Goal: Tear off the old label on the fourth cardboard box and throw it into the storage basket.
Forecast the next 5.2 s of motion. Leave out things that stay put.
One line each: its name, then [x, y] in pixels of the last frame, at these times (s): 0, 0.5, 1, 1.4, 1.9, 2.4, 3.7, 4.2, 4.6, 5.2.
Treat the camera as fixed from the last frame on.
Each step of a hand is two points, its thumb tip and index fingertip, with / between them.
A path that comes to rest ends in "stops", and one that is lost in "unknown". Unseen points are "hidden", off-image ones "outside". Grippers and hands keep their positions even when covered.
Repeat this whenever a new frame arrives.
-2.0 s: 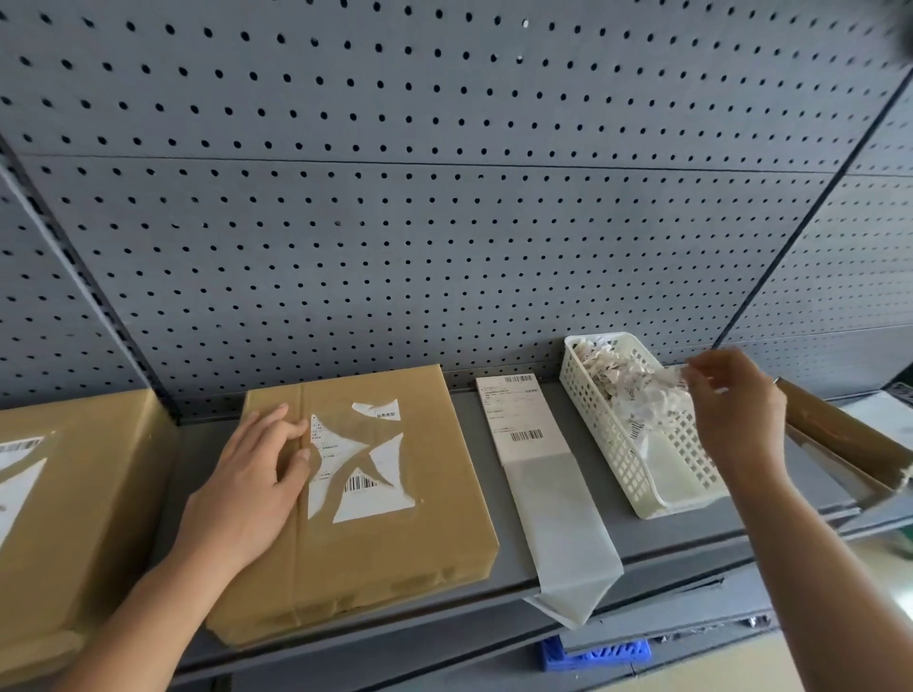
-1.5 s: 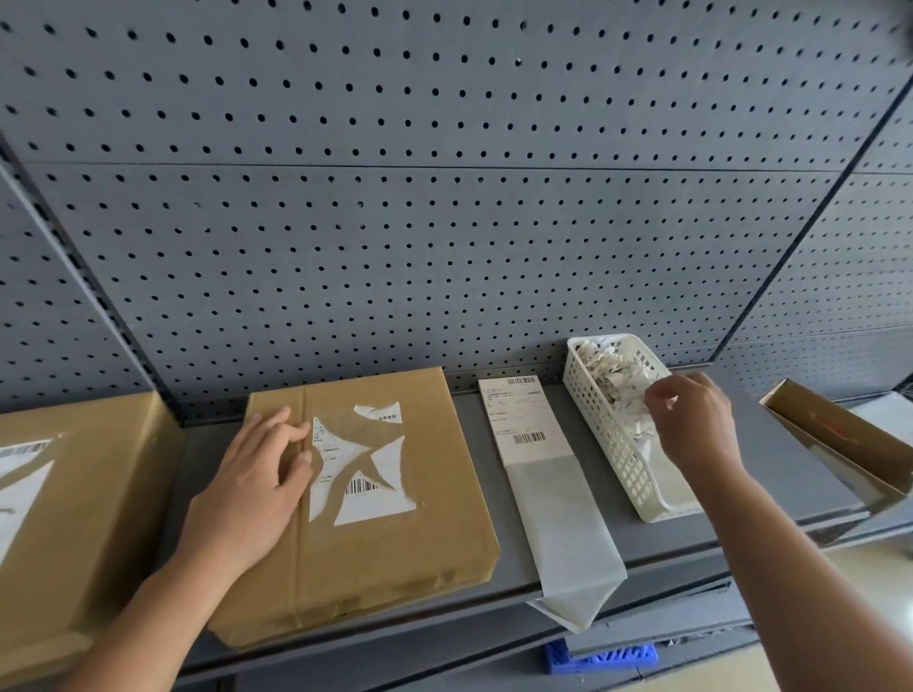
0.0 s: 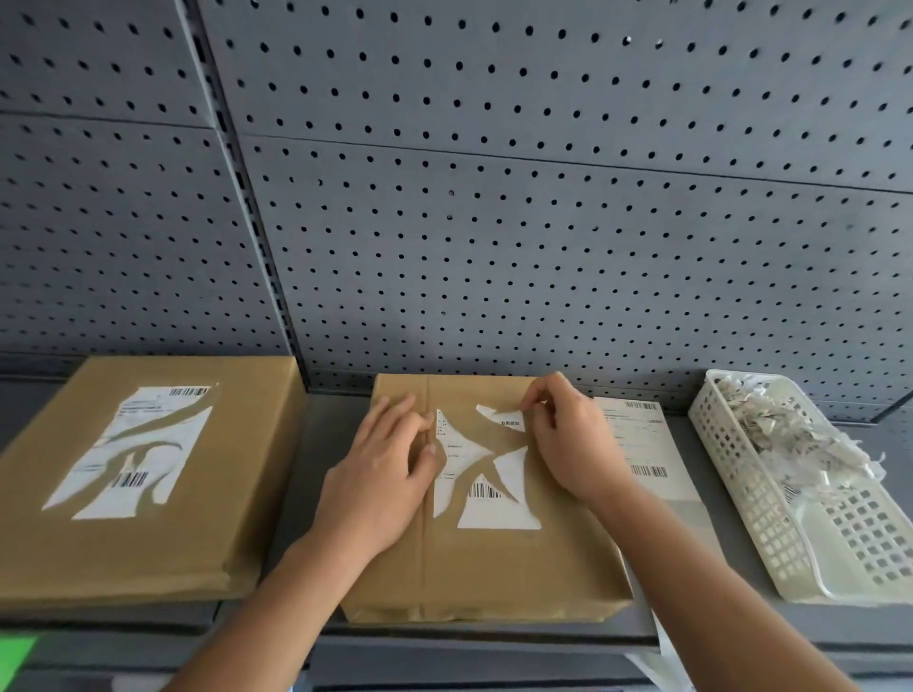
small white label scrap: [502, 418] [502, 418] [502, 418] [502, 418] [502, 418] [502, 419] [502, 418] [502, 414] [520, 393] [491, 400]
right hand: [544, 407]/[531, 407] [549, 408]/[531, 411] [539, 406]/[527, 405] [540, 406]/[526, 409] [545, 403]/[530, 405] [536, 411]/[522, 413] [536, 396]/[518, 393] [519, 395]/[522, 407] [527, 399]/[530, 394] [517, 422]/[500, 401]

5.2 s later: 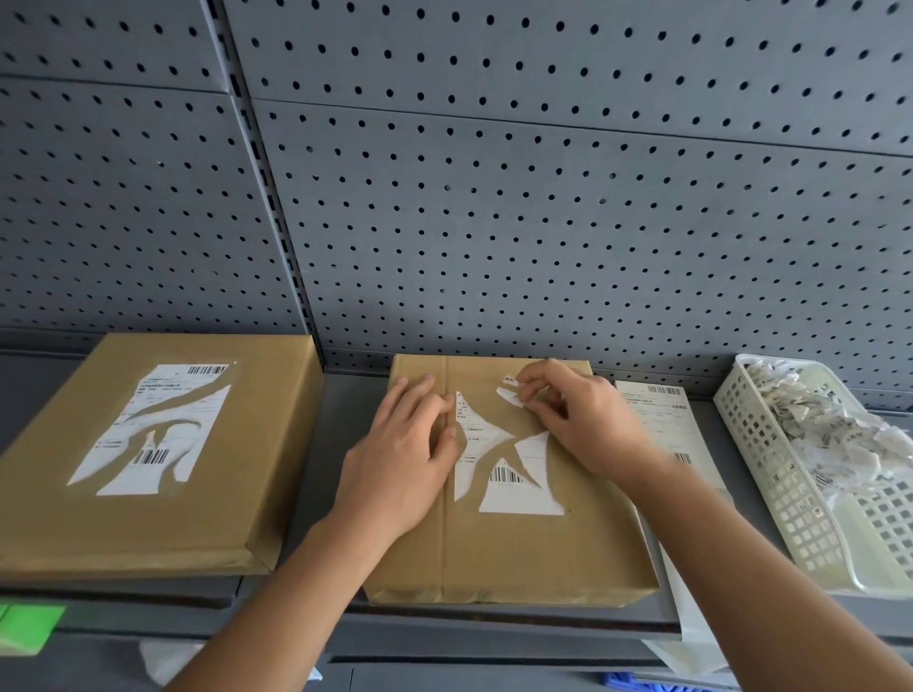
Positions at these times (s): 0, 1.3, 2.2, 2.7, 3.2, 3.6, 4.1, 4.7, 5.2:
small white label scrap: [512, 382] [511, 379] [502, 390] [516, 367] [532, 373] [600, 393] [823, 421] [900, 445] [883, 434]
right hand: [539, 405]/[522, 384] [531, 378]/[518, 378] [514, 393]/[510, 394] [527, 365]/[525, 371] [541, 375]/[541, 376] [601, 388]/[603, 399] [836, 414]/[826, 420] [901, 442]/[898, 450] [883, 442]/[891, 443]

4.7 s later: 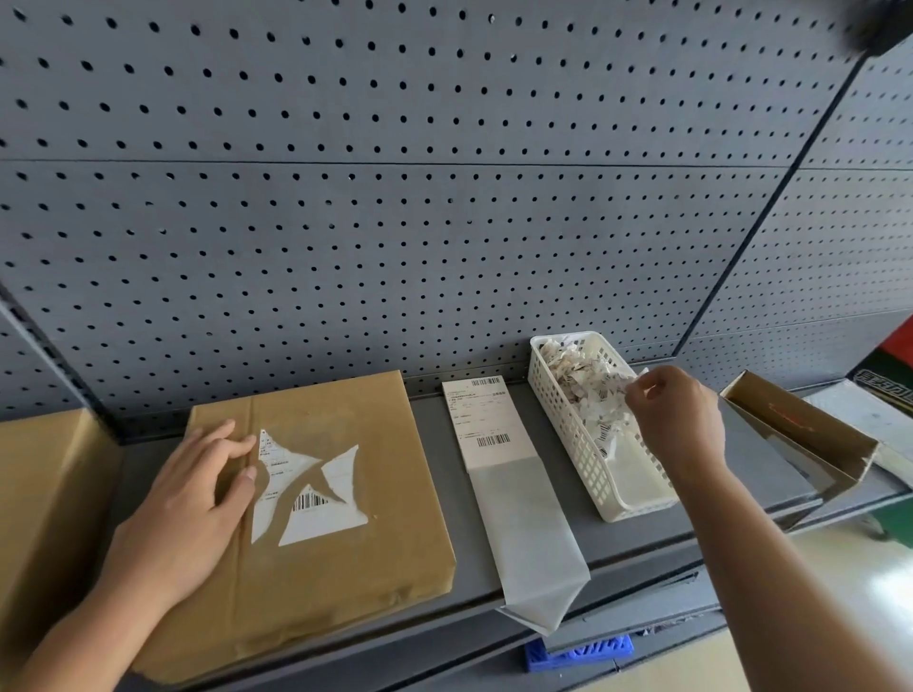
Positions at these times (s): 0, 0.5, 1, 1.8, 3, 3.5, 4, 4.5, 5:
small white label scrap: [632, 385] [621, 379] [630, 373] [609, 386] hidden hidden hidden hidden hidden
right hand: [633, 383]/[633, 390] [623, 385]/[627, 385] [644, 371]/[643, 371] [622, 386]/[610, 390] [626, 375]/[622, 370] [549, 367]/[539, 362] [396, 407]/[379, 406] [306, 423]/[289, 428] [277, 421]/[260, 425]

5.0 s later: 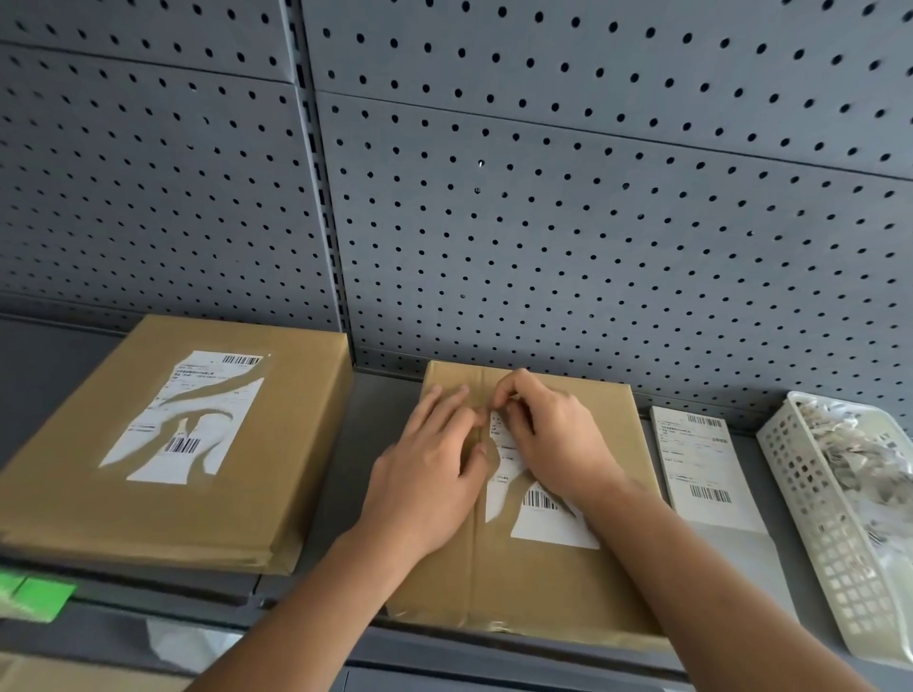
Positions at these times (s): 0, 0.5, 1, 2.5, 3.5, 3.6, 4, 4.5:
large white printed label scrap: [502, 441] [504, 445] [499, 438] hidden [698, 483] [735, 490] outside outside
right hand: [514, 403]/[502, 404] [517, 408]/[506, 406] [503, 406]/[493, 403] [616, 435]/[602, 428] [715, 466]/[716, 457] [755, 476]/[753, 468] outside outside

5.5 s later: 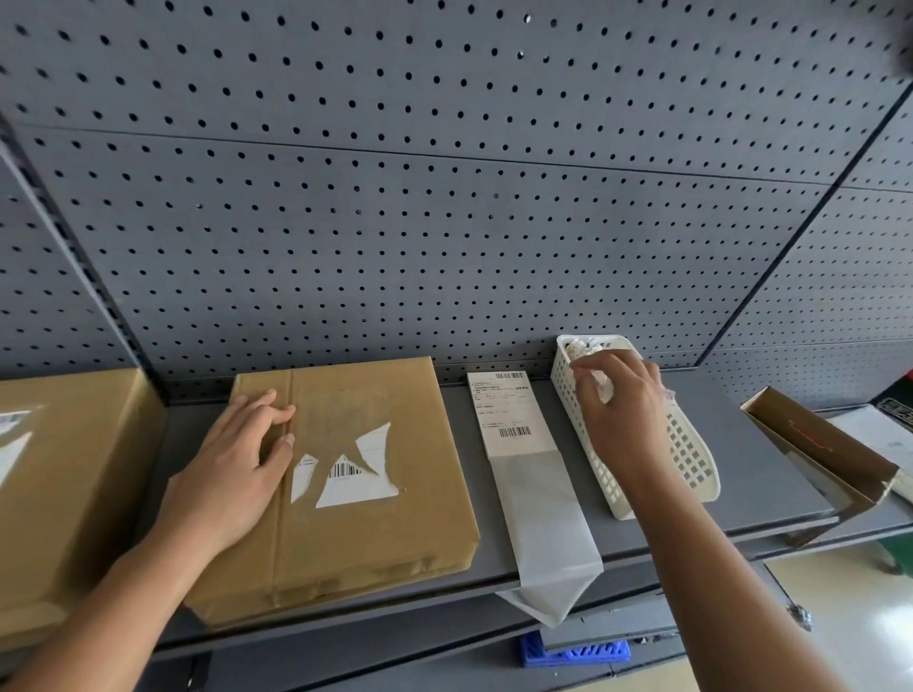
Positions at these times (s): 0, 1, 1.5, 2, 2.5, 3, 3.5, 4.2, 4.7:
narrow white label scrap: [302, 477] [302, 477] [302, 477] [301, 480] [300, 479] [295, 481] [295, 484] [404, 436] [587, 389]
right hand: [585, 374]/[574, 367] [362, 423]/[340, 423] [334, 442]/[312, 447] [337, 444]/[310, 454] [333, 443]/[307, 452] [312, 462]/[297, 449] [315, 465]/[299, 462] [408, 433]/[410, 420] [597, 395]/[593, 385]

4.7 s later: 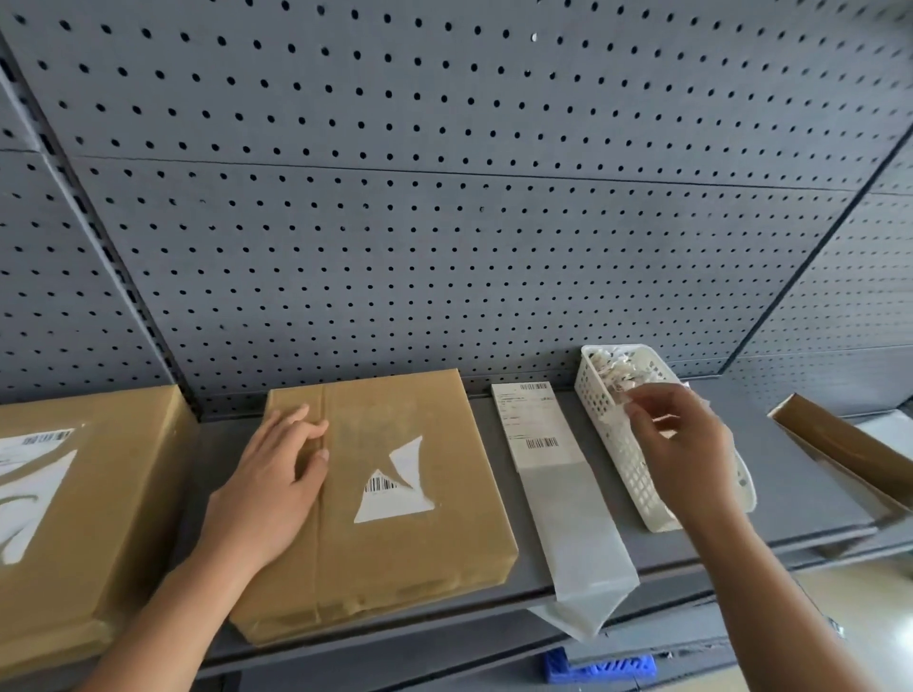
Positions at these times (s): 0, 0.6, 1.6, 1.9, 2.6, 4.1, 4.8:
narrow white label scrap: [623, 401] [684, 413] hidden hidden hidden hidden hidden
right hand: [633, 407]/[629, 397] [698, 410]/[692, 407] [627, 394]/[619, 383] [572, 392]/[564, 381] [439, 434]/[422, 429] [440, 433]/[421, 437] [444, 436]/[416, 440]

